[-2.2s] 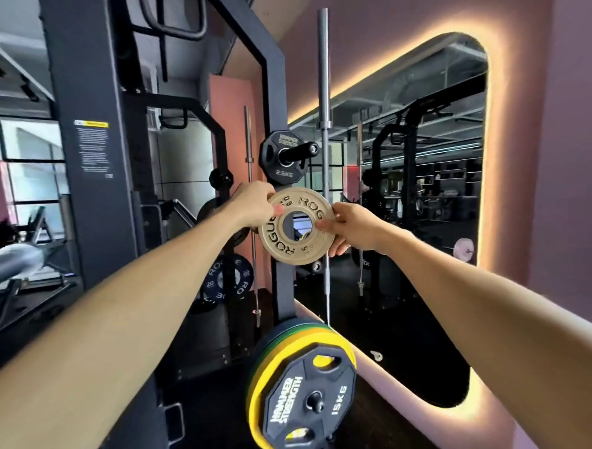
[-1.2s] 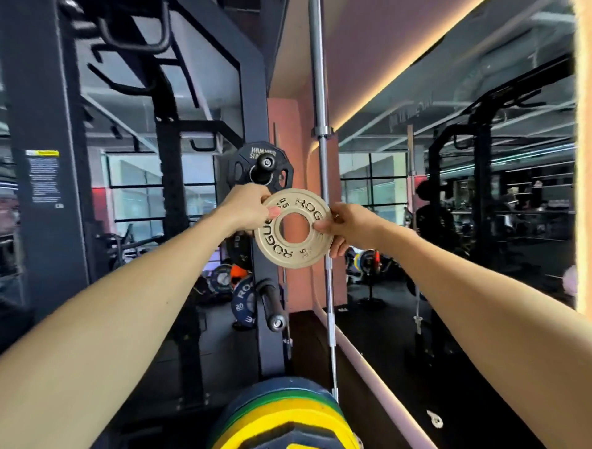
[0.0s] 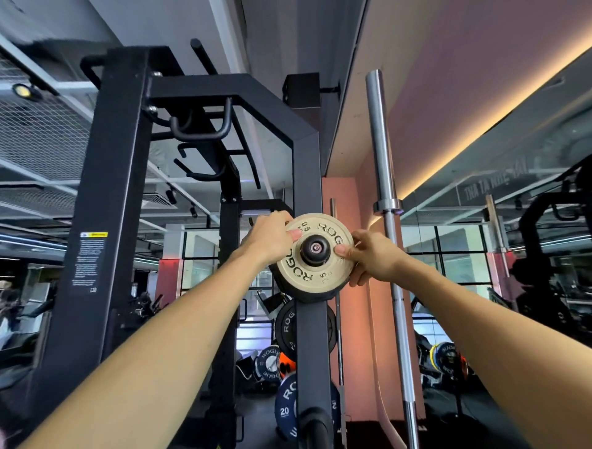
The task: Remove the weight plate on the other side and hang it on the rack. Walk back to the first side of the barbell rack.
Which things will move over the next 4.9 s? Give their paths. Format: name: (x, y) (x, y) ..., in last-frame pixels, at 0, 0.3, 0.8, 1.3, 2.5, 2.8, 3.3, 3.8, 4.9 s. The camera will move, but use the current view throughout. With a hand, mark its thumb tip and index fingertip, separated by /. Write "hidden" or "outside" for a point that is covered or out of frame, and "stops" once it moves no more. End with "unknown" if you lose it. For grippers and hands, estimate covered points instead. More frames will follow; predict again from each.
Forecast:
small cream Rogue weight plate: (314, 253) (314, 256) (311, 260) (310, 261) (302, 270) hidden hidden hidden hidden
left hand: (299, 229)/(296, 227) (295, 236)/(290, 234) (288, 244)/(284, 233) (293, 263)/(286, 250) outside unknown
right hand: (335, 248)/(342, 250) (333, 252)/(339, 253) (327, 257)/(341, 268) (328, 264)/(340, 266) outside/(89, 428) unknown

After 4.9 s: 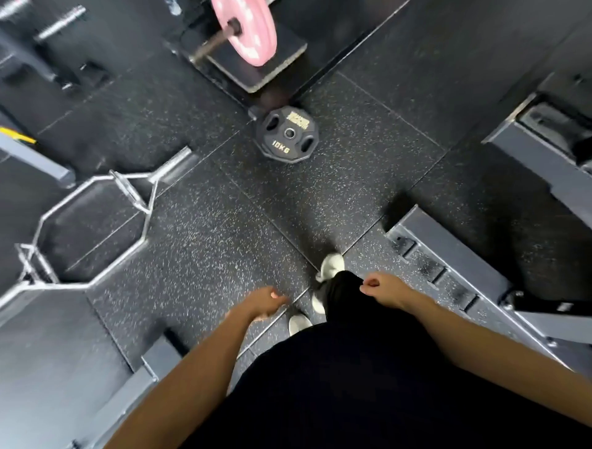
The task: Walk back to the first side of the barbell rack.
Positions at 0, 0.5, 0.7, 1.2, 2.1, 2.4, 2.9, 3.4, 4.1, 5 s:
left hand: (289, 290)/(280, 294) (330, 129)/(319, 137) (355, 94)/(345, 102) outside/(409, 2) outside outside outside outside outside outside
right hand: (360, 284)/(364, 285) (403, 146)/(408, 153) (415, 121)/(420, 131) (479, 12)/(478, 24) outside outside outside outside outside outside

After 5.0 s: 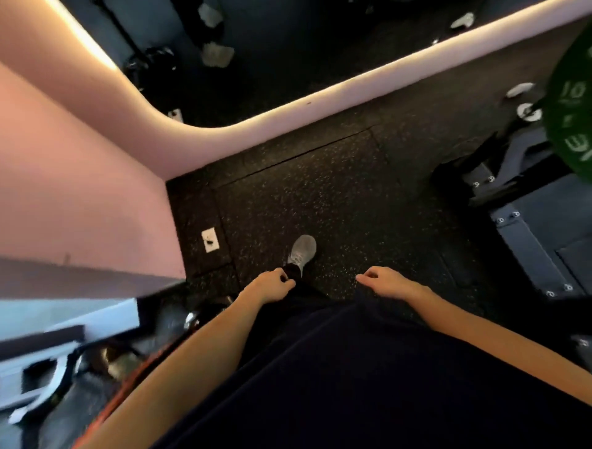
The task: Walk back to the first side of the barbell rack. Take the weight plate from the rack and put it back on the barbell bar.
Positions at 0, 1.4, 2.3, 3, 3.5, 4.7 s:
left hand: (295, 274)/(286, 274) (473, 137)/(474, 124) unknown
right hand: (355, 269)/(362, 274) (493, 223)/(511, 233) unknown

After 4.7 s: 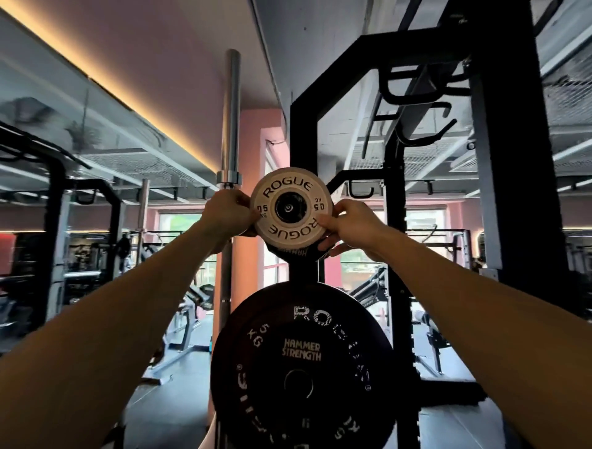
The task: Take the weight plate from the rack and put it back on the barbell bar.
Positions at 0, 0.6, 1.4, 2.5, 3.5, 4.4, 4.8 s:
small cream Rogue weight plate: (291, 208) (346, 224) hidden outside outside outside outside
left hand: (252, 219)/(255, 214) (290, 231)/(291, 216) unknown
right hand: (317, 216)/(327, 219) (412, 228)/(402, 245) unknown

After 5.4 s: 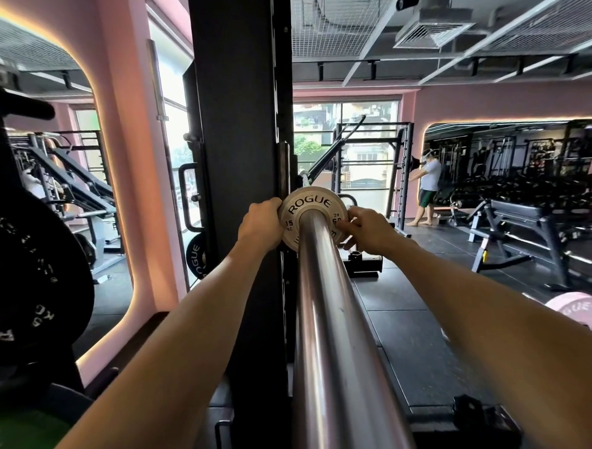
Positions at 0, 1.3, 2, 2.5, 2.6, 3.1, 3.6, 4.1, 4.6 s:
black barbell collar clamp: (471, 412) (471, 412) (471, 412) (472, 410) (468, 416) (489, 409) (550, 401) outside hidden
left hand: (278, 221)/(280, 217) (541, 369)/(473, 312) (537, 371)/(499, 341) (500, 427)/(475, 402) (495, 441)/(476, 417) (504, 432)/(498, 419) (588, 415)/(570, 409) outside unknown
right hand: (339, 224)/(342, 226) outside (589, 389)/(584, 356) (509, 412)/(504, 396) (506, 416)/(498, 401) (523, 400)/(509, 389) outside outside unknown

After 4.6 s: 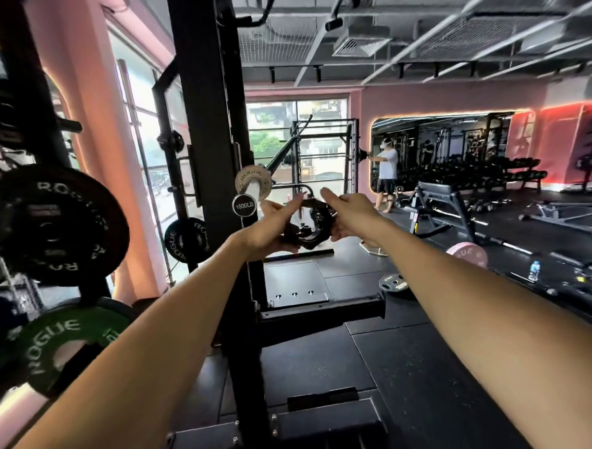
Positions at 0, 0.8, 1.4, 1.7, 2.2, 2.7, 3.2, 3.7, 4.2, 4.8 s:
black barbell collar clamp: (308, 223) (238, 201) (246, 204) (248, 197) (251, 188) (253, 183) stops
left hand: (308, 193)/(296, 206) (219, 180)/(230, 187) (226, 193)/(236, 190) (231, 188)/(238, 186) (239, 182)/(242, 183) (243, 175)/(243, 180) (243, 176)/(243, 177) (245, 175)/(245, 177) (241, 160)/(242, 175) (247, 167)/(245, 179)
right hand: (319, 190)/(325, 212) (250, 171)/(261, 194) (255, 183)/(264, 199) (257, 181)/(266, 195) (257, 176)/(265, 191) (257, 171)/(265, 184) (260, 170)/(267, 179) (251, 161)/(251, 169) (262, 172)/(265, 178) (261, 171)/(264, 181)

